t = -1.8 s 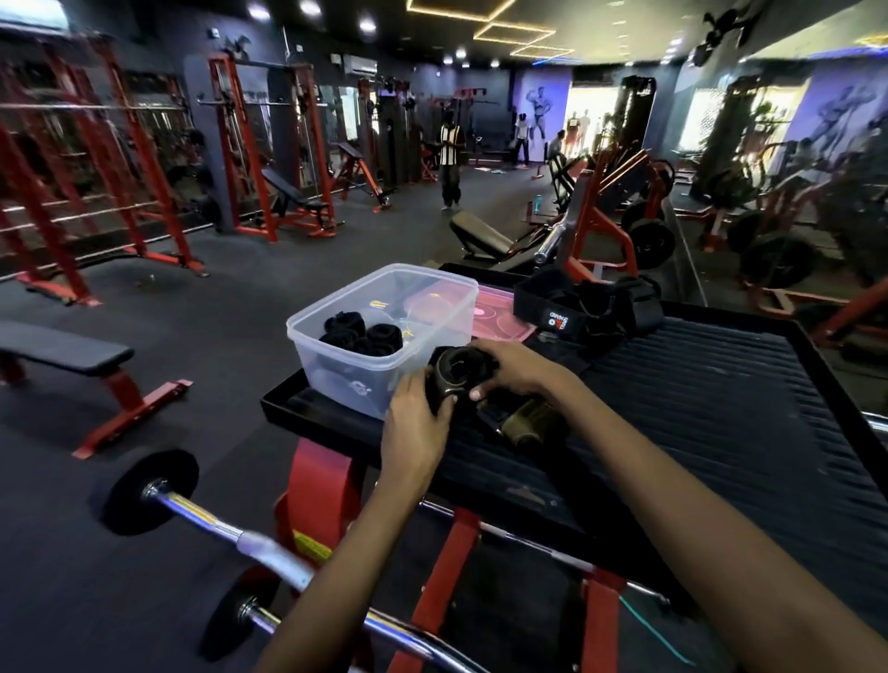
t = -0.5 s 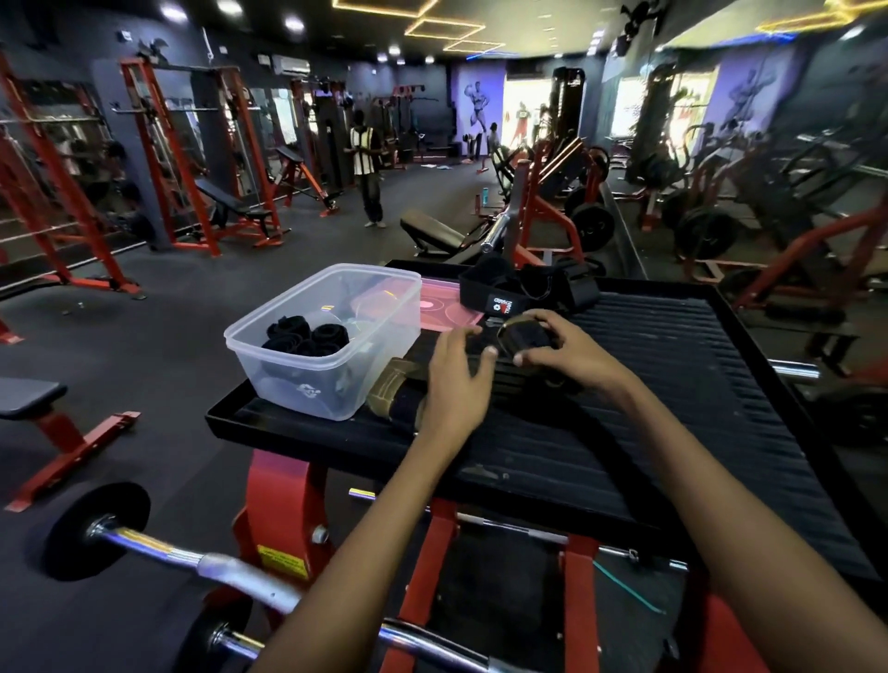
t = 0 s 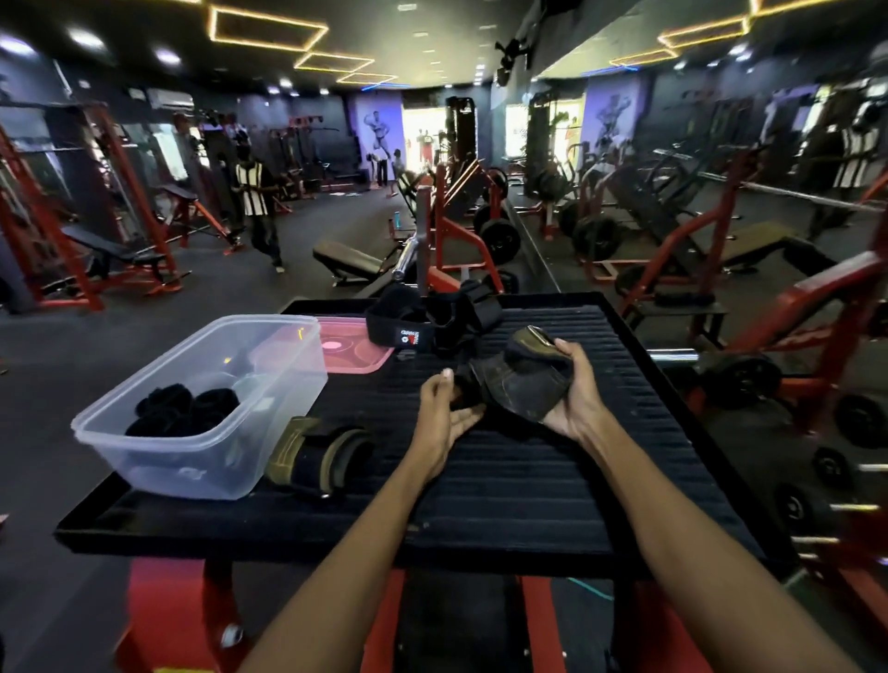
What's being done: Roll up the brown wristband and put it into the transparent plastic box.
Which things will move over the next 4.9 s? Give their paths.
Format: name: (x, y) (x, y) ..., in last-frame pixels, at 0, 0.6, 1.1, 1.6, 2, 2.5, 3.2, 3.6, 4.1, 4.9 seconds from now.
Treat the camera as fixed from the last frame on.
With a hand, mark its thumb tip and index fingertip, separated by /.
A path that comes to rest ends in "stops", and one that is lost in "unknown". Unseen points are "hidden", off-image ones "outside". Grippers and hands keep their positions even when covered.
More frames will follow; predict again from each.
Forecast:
brown wristband with black strap: (523, 375) (504, 405) (503, 411) (489, 411) (496, 412) (507, 423) (502, 434) (502, 437) (504, 435) (491, 420)
left hand: (450, 372)/(463, 380) (424, 375)/(370, 364) (449, 368)/(424, 365) (454, 384)/(429, 353) (458, 397)/(448, 371) (483, 397)/(474, 388) (481, 384)/(485, 398) (479, 395)/(468, 432) (484, 396)/(473, 403) (449, 379)/(440, 366)
right hand: (552, 341)/(512, 348) (532, 367)/(513, 379) (502, 372)/(504, 391) (477, 369)/(485, 345) (527, 358)/(518, 357) (526, 375)/(524, 360) (518, 370)/(507, 361) (514, 371)/(501, 361) (519, 360)/(506, 352) (515, 362)/(511, 344)

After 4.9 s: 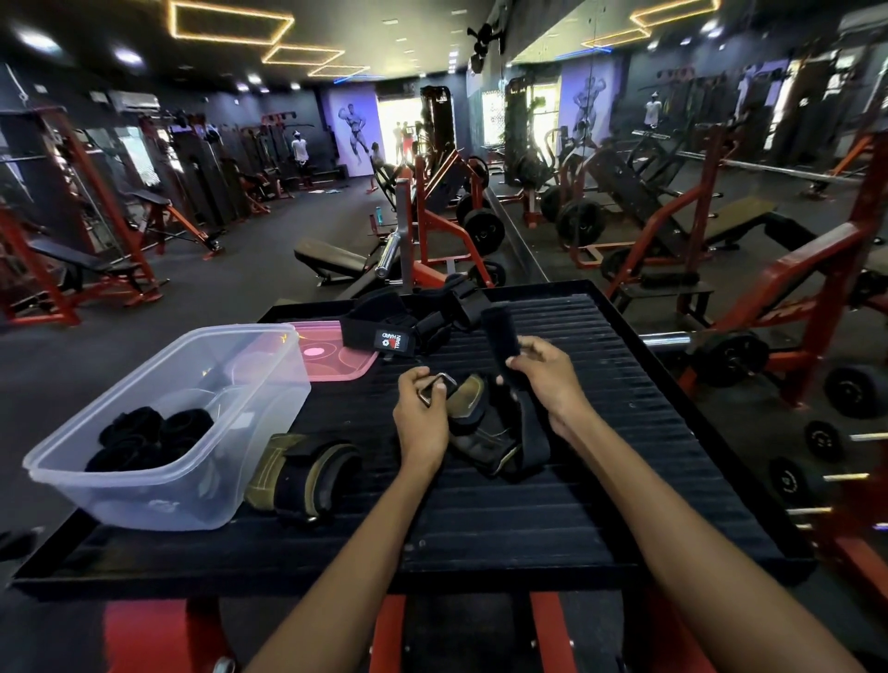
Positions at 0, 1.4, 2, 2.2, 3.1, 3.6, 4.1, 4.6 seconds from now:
brown wristband with black strap: (486, 423) (498, 429) (500, 420) (506, 420) (449, 387) (416, 383) (459, 377) (466, 361)
left hand: (439, 383)/(429, 369) (466, 386)/(443, 333) (491, 385)/(455, 340) (490, 388)/(465, 348) (405, 397)/(408, 362) (386, 406)/(371, 367) (436, 386)/(429, 354) (450, 381)/(439, 370)
right hand: (508, 361)/(502, 342) (469, 373)/(461, 352) (492, 346)/(487, 346) (496, 346)/(491, 341) (516, 330)/(510, 350) (486, 396)/(478, 383) (492, 415)/(480, 416) (495, 381)/(492, 376)

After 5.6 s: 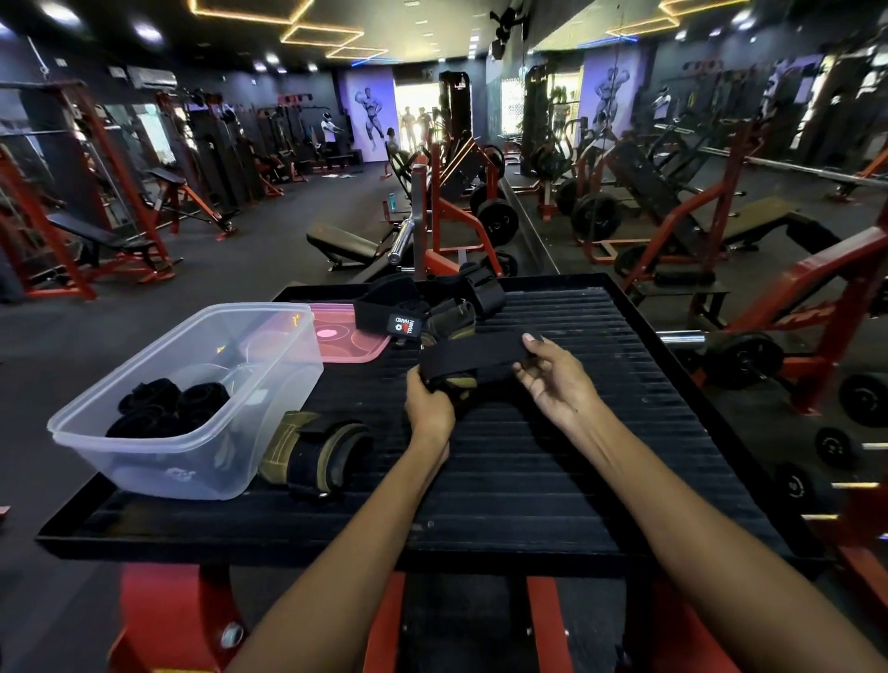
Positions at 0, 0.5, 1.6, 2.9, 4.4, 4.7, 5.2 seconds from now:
brown wristband with black strap: (315, 454) (315, 454) (315, 454) (340, 371) (139, 333) (136, 334) (142, 339)
brown wristband with black strap: (462, 355) (488, 364) (477, 376) (427, 358) (244, 386) (238, 390) (234, 382)
left hand: (451, 390)/(443, 363) (490, 396)/(479, 365) (417, 421)/(429, 356) (368, 388)/(324, 367) (143, 362)/(117, 318) (141, 365)/(116, 318) (142, 367)/(123, 312)
right hand: (517, 342)/(522, 338) (501, 385)/(490, 367) (460, 382)/(482, 358) (409, 397)/(434, 348) (244, 370)/(256, 368) (218, 377)/(249, 369) (169, 353)/(144, 310)

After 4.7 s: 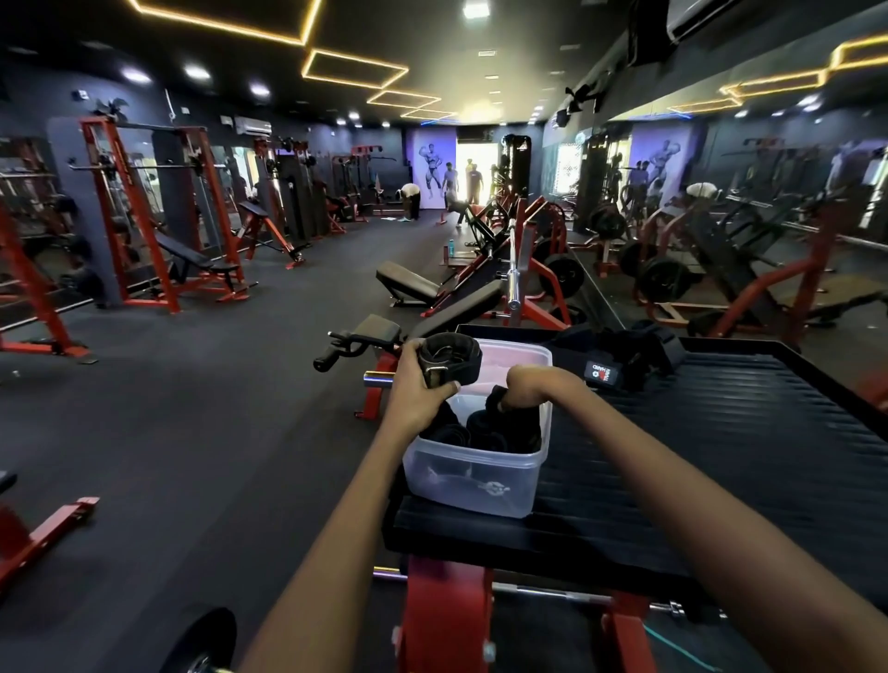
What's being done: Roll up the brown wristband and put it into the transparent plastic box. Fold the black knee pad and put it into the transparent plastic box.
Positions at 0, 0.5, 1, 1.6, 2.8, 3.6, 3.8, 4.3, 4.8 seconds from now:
brown wristband with black strap: (450, 359) (456, 365) (455, 382) (449, 398) stops
black knee pad with logo: (599, 361) (599, 361) (599, 361) (599, 361) (599, 361) (582, 356) (588, 354) (656, 401) (691, 448)
left hand: (455, 387)/(431, 345) (462, 389)/(439, 340) (424, 389)/(415, 371) (424, 389)/(417, 374) (617, 405)/(612, 395) (613, 445)/(586, 422) (612, 443)/(586, 423) (623, 426)/(589, 409) (662, 439)/(637, 402)
right hand: (504, 404)/(518, 400) (479, 379)/(450, 340) (461, 394)/(465, 363) (452, 410)/(445, 387) (662, 409)/(661, 396) (588, 379)/(585, 346) (598, 373)/(599, 347) (661, 414)/(666, 376) (657, 392)/(665, 398)

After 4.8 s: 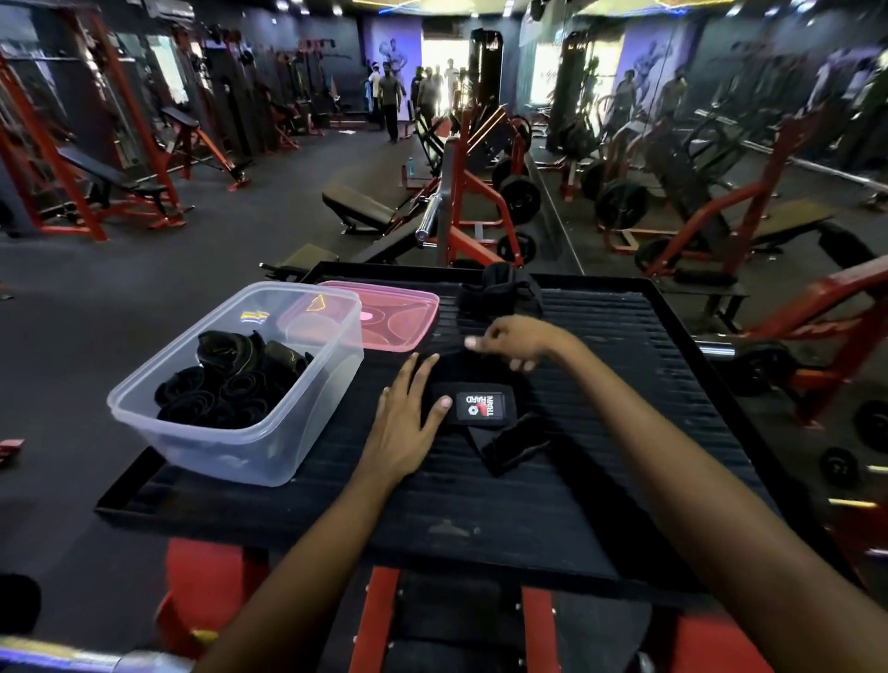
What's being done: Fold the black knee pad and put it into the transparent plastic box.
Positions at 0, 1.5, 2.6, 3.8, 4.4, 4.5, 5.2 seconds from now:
black knee pad with logo: (481, 404) (478, 402) (477, 405) (471, 407) (446, 392) (447, 391) (480, 388)
black knee pad: (499, 296) (624, 383) stops
left hand: (449, 395)/(436, 354) (444, 398)/(428, 355) (458, 415)/(437, 385) (445, 403)/(441, 387) (400, 384)/(385, 374) (408, 392)/(395, 376) (404, 394)/(403, 383)
right hand: (463, 342)/(484, 347) (573, 401)/(579, 377) (492, 425)/(500, 391) (459, 355)/(455, 357) (444, 422)/(460, 366) (445, 421)/(460, 362) (510, 375)/(499, 372)

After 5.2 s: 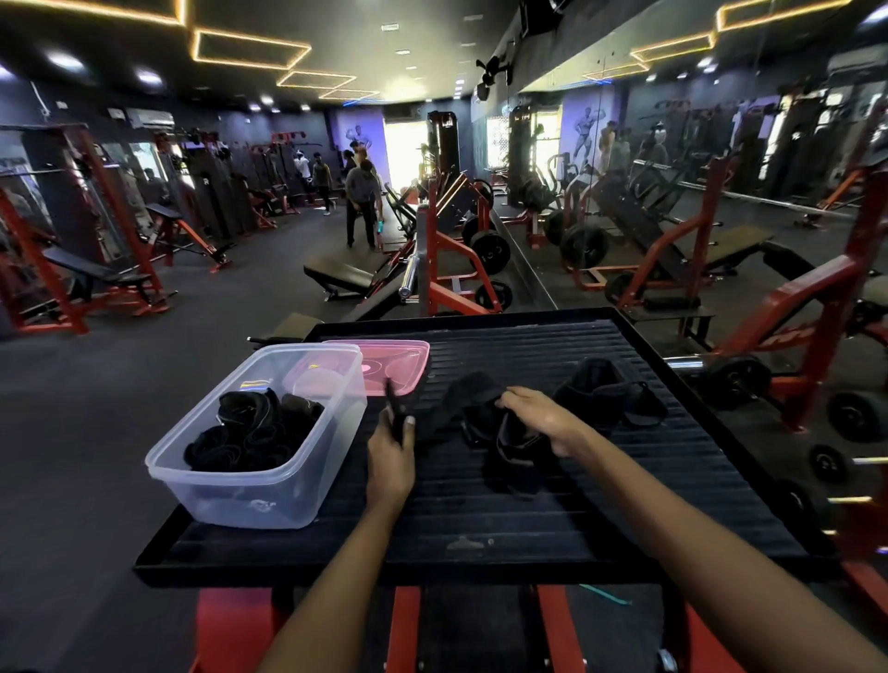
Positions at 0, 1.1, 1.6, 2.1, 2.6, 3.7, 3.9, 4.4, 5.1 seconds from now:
black knee pad with logo: (476, 416) (476, 415) (477, 412) (488, 418) (485, 426) (477, 432) (480, 435) (449, 423) (447, 408)
left hand: (409, 429)/(407, 420) (442, 367)/(440, 361) (464, 411)/(440, 409) (476, 444)/(433, 408) (462, 443)/(436, 420) (460, 404)/(455, 398) (448, 399)/(464, 404) (419, 350)/(427, 386) (409, 366)/(421, 369)
right hand: (500, 399)/(490, 399) (461, 382)/(468, 340) (488, 352)/(474, 348) (497, 365)/(481, 353) (498, 369)/(490, 367) (504, 362)/(495, 359) (491, 377)/(483, 373) (478, 383)/(462, 383) (480, 331)/(480, 337)

